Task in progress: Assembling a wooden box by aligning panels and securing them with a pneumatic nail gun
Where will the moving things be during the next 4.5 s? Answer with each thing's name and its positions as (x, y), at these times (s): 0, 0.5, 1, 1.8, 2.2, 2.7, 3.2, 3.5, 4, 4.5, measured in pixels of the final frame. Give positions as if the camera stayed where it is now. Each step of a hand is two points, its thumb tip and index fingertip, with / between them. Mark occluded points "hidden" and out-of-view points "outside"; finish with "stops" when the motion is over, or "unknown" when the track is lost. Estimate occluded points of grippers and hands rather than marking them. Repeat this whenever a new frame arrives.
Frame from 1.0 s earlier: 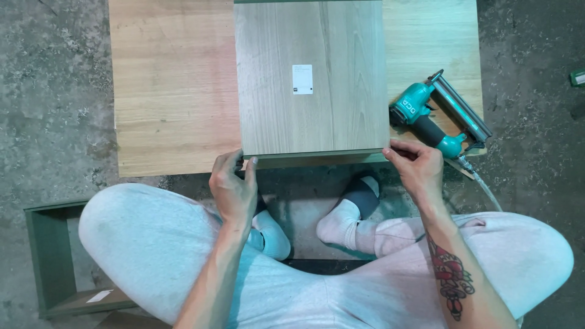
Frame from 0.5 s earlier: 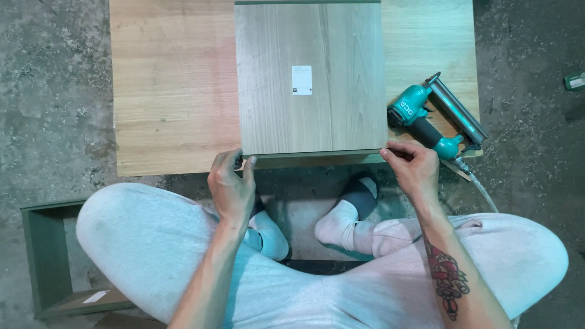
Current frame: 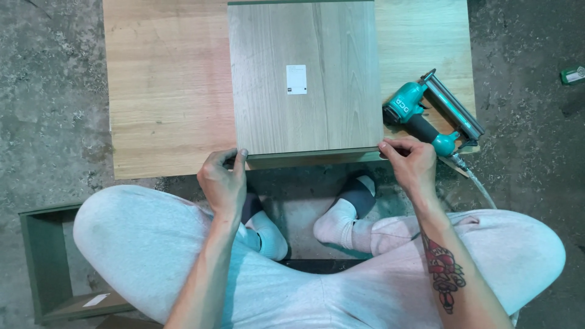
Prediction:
left hand: (244, 154)/(240, 152) (244, 154)/(237, 155) (243, 156)/(237, 156) (244, 154)/(238, 156) (243, 153)/(237, 156) (242, 153)/(237, 156) (242, 154)/(236, 154) (239, 147)/(241, 98) (249, 139)/(320, 121) (283, 115)/(336, 94)

